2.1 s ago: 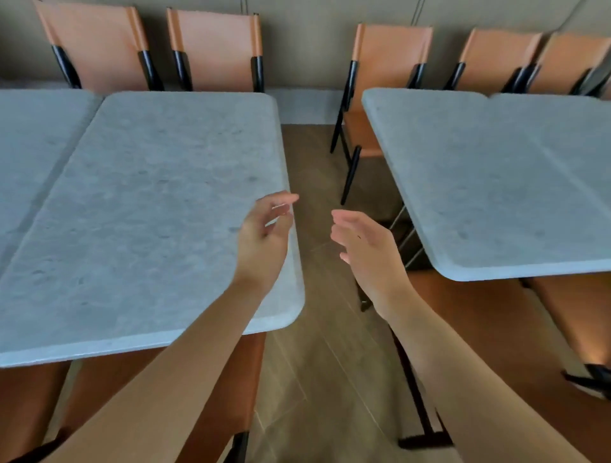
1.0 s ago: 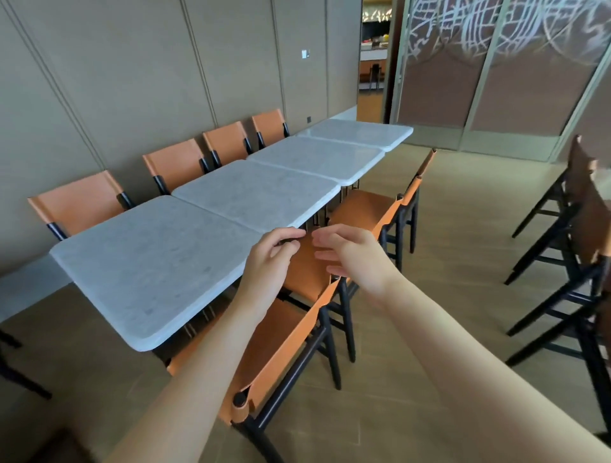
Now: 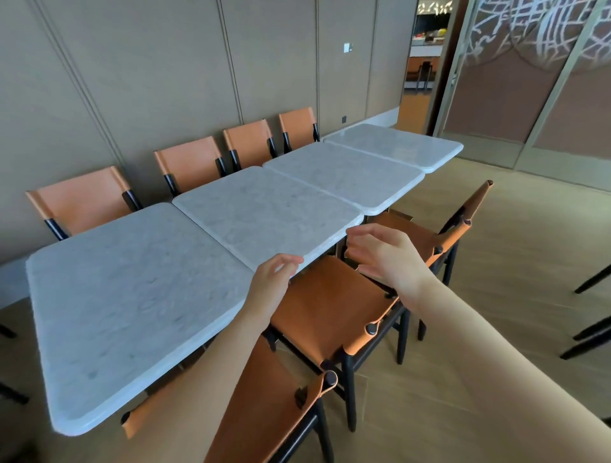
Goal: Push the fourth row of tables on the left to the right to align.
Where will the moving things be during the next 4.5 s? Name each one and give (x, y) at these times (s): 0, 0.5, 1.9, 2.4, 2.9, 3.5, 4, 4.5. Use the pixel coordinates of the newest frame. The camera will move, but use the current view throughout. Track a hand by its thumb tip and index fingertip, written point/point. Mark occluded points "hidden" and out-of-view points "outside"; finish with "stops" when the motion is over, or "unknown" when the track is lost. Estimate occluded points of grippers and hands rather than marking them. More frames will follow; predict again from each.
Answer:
left hand: (292, 263)/(306, 261) (283, 252)/(295, 249) (122, 320)/(141, 309) outside outside outside outside (18, 262)/(26, 265)
right hand: (358, 235)/(345, 232) (332, 217)/(322, 216) (190, 265)/(175, 256) outside outside outside outside (87, 260)/(98, 256)

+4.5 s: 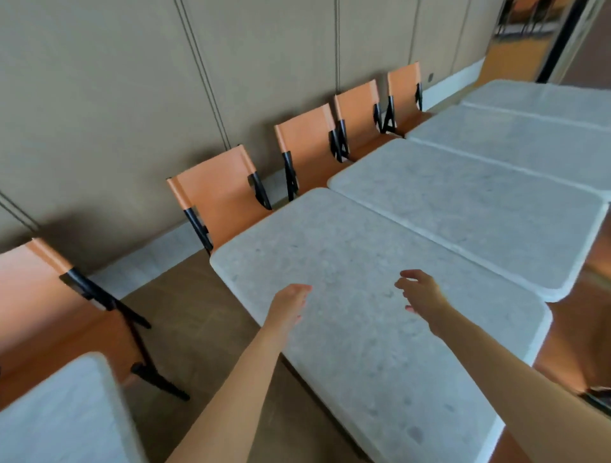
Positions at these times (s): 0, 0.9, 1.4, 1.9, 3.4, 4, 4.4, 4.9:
grey marble-top table: (368, 301) (368, 301) (368, 301) (363, 272) (354, 255) stops
left hand: (309, 289)/(310, 291) (286, 239)/(289, 227) (326, 193)/(331, 187) (330, 199)/(332, 189) (314, 172)/(319, 167) (320, 169)/(328, 172) stops
right hand: (398, 286)/(397, 278) (332, 267)/(349, 268) (340, 211)/(355, 211) stops

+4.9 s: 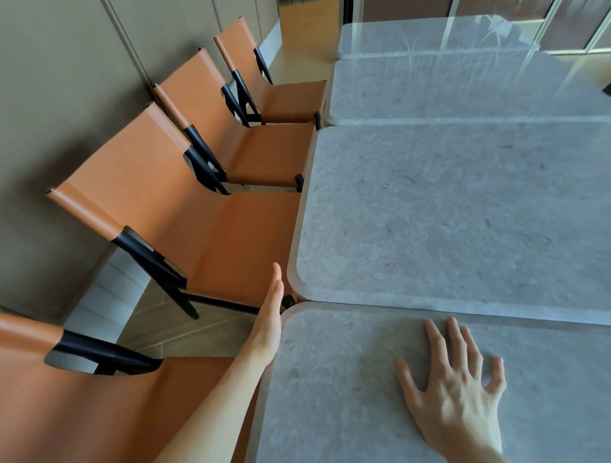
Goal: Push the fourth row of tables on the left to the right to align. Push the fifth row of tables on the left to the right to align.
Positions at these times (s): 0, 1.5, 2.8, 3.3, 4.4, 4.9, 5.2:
grey marble-top table: (477, 420) outside stops

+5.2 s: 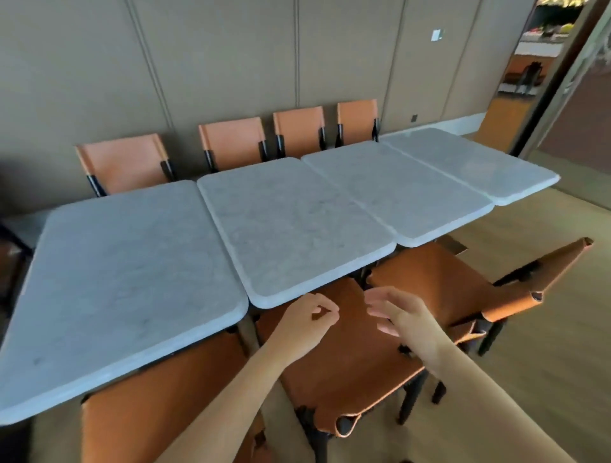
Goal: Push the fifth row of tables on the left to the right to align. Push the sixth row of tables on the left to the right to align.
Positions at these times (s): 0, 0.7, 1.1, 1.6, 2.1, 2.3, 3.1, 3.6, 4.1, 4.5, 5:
left hand: (339, 309)/(343, 309) (318, 273)/(304, 257) (309, 291)/(290, 272) (325, 287)/(308, 259) (324, 288)/(304, 258) (324, 287)/(305, 257) (321, 285)/(306, 255) (323, 282)/(304, 253) (359, 235)/(345, 229) (452, 194)/(448, 179) outside
right hand: (375, 299)/(363, 292) (362, 244)/(358, 237) (367, 250)/(367, 234) (360, 247)/(368, 241) (362, 248)/(359, 240) (364, 250)/(359, 245) (364, 245)/(359, 239) (363, 246)/(359, 237) (363, 220)/(358, 213) (471, 190)/(457, 176) outside

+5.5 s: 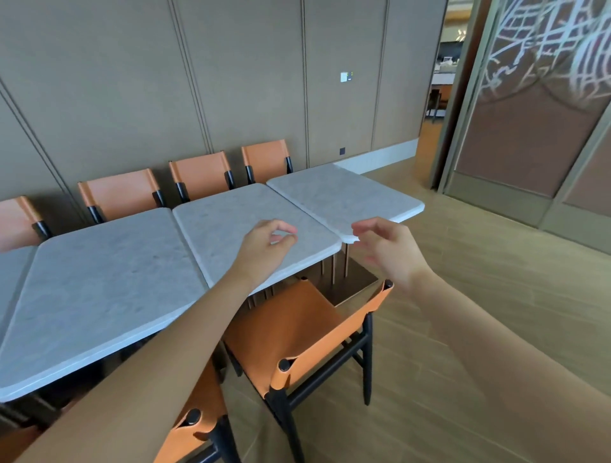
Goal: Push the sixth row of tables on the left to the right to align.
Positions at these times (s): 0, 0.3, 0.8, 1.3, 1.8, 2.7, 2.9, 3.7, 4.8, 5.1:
grey marble-top table: (248, 224) (248, 224) (248, 224) (248, 224) (262, 231) (263, 234) (263, 232) (260, 230) (252, 233) (249, 235)
left hand: (293, 235)/(299, 234) (300, 241)/(304, 239) (268, 269)/(260, 259) (275, 273)/(255, 258) (262, 265)/(250, 257) (261, 266)/(249, 256) (261, 265)/(250, 256) (258, 261)/(247, 251) stops
right hand: (362, 229)/(349, 227) (351, 231)/(341, 225) (300, 245)/(293, 240) (292, 259)/(293, 247) (292, 249)/(294, 241) (290, 251)/(292, 239) (289, 252)/(292, 240) (286, 247)/(289, 236) stops

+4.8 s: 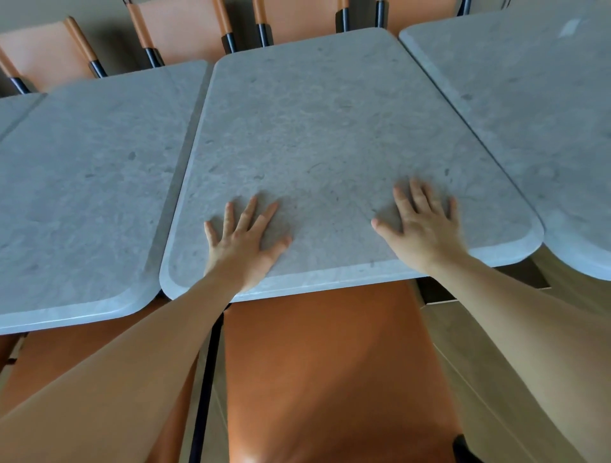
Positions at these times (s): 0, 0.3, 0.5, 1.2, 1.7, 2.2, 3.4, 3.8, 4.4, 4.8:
grey marble-top table: (539, 119) (539, 119) (539, 119) (539, 119) (539, 119) outside outside outside outside outside
left hand: (287, 237)/(274, 201) (288, 237)/(273, 199) (288, 237)/(273, 200) (371, 255)/(359, 220) outside outside outside outside outside outside
right hand: (376, 217)/(399, 183) (378, 217)/(400, 185) (379, 218)/(400, 186) (464, 274)/(443, 242) outside outside outside outside outside outside

